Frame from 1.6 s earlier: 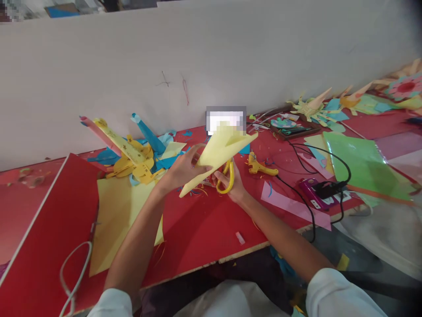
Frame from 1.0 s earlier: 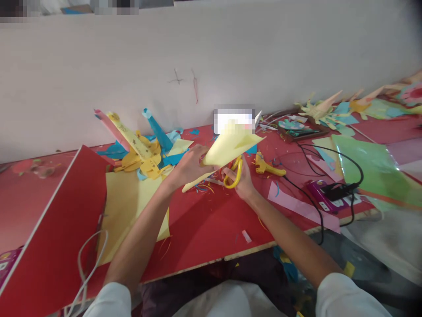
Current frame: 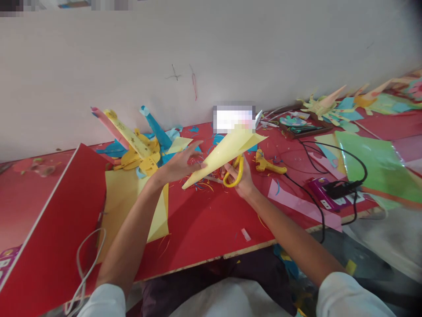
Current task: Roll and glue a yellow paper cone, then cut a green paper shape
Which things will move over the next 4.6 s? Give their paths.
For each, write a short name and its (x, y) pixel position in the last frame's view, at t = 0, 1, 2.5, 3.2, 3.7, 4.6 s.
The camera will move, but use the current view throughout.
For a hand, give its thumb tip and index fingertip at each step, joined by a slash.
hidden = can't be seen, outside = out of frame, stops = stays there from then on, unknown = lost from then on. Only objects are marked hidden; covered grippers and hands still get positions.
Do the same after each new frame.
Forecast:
pale yellow paper cone: (224, 153) (202, 137) (197, 145) stops
yellow-handled scissors: (236, 169) (247, 152) (216, 170) (221, 164) stops
left hand: (205, 165)/(205, 145) (184, 149)/(183, 132) (155, 167)/(150, 159) (162, 176)/(160, 172) (161, 176)/(160, 169) (152, 176)/(159, 171)
right hand: (224, 164)/(232, 160) (230, 157)/(238, 147) (224, 172)/(217, 162) (226, 168)/(226, 161) (226, 165)/(224, 161) (226, 163)/(224, 163)

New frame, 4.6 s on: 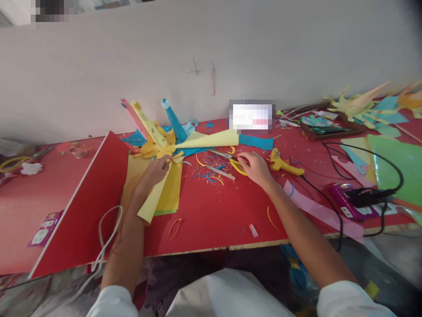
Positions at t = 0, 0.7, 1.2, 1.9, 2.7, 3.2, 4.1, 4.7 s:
light green paper sheet: (167, 212) (167, 212) (167, 212) (167, 212) (167, 212) (169, 189) (166, 200) (191, 154)
pale yellow paper sheet: (146, 192) (147, 192) (139, 186) (139, 185) (138, 189) (133, 189) (138, 191) (143, 192)
left hand: (167, 165)/(174, 161) (181, 178)/(186, 162) (173, 169)/(177, 169) (172, 186)/(176, 169) (170, 182)/(175, 168) (163, 170)/(166, 170) (164, 164)/(164, 167) (154, 145)/(152, 151)

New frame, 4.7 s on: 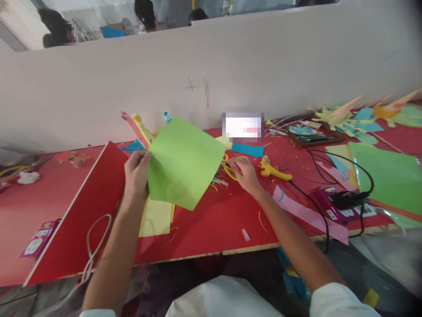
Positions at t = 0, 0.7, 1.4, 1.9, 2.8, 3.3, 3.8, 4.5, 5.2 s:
light green paper sheet: (183, 163) (209, 177) (210, 188) (213, 191) (224, 196) (229, 203) (225, 202) (216, 179) (184, 161)
left hand: (152, 155)/(150, 160) (196, 149)/(190, 138) (192, 148)/(199, 140) (188, 147)/(193, 145) (204, 151)/(204, 150) (217, 153)/(217, 149) (211, 153)/(211, 149) (198, 163)/(191, 148) (172, 159)/(166, 155)
right hand: (231, 163)/(225, 163) (228, 163)/(230, 161) (227, 157)/(226, 159) (227, 157)/(227, 156) (228, 157)/(230, 163) (228, 165)/(219, 155) (227, 166)/(218, 157) (238, 151)/(243, 161) (230, 167)/(228, 160)

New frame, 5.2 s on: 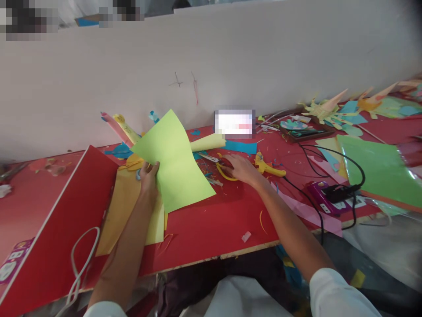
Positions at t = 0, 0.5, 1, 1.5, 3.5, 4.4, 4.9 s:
light green paper sheet: (175, 164) (176, 165) (179, 165) (181, 169) (201, 166) (206, 178) (206, 178)
left hand: (162, 162)/(156, 158) (166, 162)/(161, 159) (167, 163)/(163, 159) (168, 163)/(165, 158) (179, 166)/(175, 173) (183, 168)/(181, 165) (181, 167)/(179, 166)

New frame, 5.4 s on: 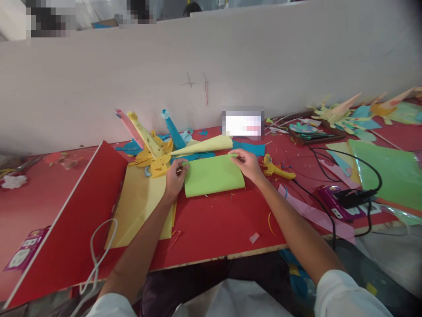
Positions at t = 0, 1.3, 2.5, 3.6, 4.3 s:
light green paper sheet: (214, 175) (214, 176) (212, 179) (214, 178) (217, 197)
left hand: (190, 164)/(187, 163) (189, 165)/(187, 163) (191, 166)/(190, 164) (190, 165)/(189, 164) (199, 174)/(199, 173)
right hand: (230, 157)/(229, 155) (231, 157)/(230, 156) (227, 164)/(226, 161) (229, 160)/(227, 160) (226, 185)/(227, 187)

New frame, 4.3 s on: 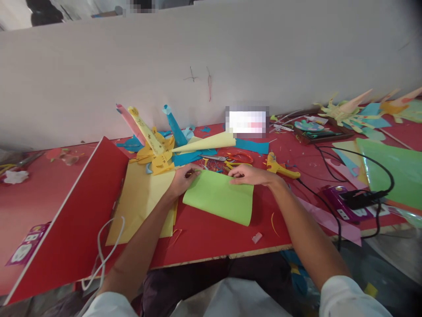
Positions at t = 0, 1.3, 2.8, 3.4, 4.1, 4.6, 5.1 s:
light green paper sheet: (220, 195) (211, 161) (219, 172) (220, 173) (221, 176) (221, 180) (222, 184)
left hand: (201, 171)/(201, 171) (209, 173)/(199, 157) (208, 175)/(206, 168) (205, 171)/(204, 167) (202, 170)/(204, 164) (200, 167)/(202, 166) (199, 166)/(197, 168)
right hand: (228, 184)/(229, 185) (228, 157)/(230, 167) (227, 158)/(238, 166) (227, 159)/(240, 166) (226, 160)/(240, 166) (225, 162)/(238, 168) (224, 163)/(240, 168)

